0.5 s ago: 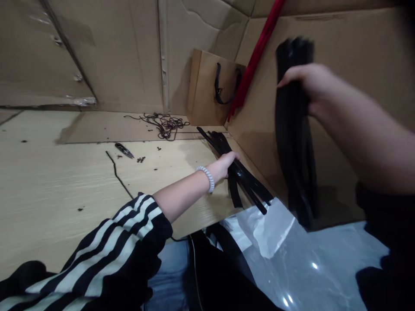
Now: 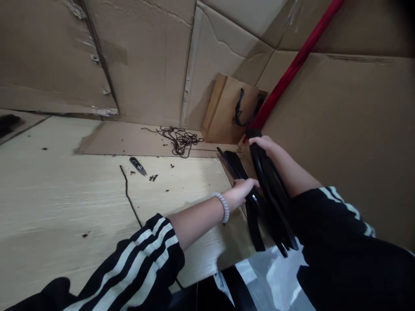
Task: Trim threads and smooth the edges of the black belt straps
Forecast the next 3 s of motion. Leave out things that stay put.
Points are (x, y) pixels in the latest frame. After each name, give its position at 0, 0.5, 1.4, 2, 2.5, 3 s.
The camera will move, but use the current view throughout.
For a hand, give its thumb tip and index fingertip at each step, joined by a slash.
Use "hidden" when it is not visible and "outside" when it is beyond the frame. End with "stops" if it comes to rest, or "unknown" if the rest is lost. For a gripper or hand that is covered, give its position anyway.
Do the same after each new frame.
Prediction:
bundle of black straps: (272, 190) (254, 193) (258, 196) stops
single black belt strap: hidden (242, 200) (173, 123) (83, 199) (24, 233) (40, 190)
silver thread snips: hidden hidden (167, 263) (167, 263) (170, 262) (165, 275)
right hand: (249, 141)/(251, 143) (236, 152)/(238, 153) (224, 153)/(227, 145) (143, 237)/(146, 225) (174, 274)/(176, 256) (171, 300)/(171, 283)

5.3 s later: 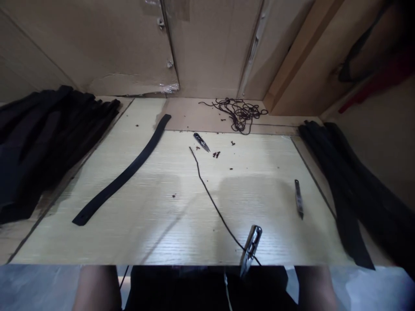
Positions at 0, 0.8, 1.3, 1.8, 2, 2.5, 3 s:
silver thread snips: (251, 249) (251, 249) (251, 249) (259, 260) (292, 267) (273, 304) outside
length of dark cord: (216, 207) (216, 207) (216, 207) (230, 238) (244, 250) (244, 254) (283, 260)

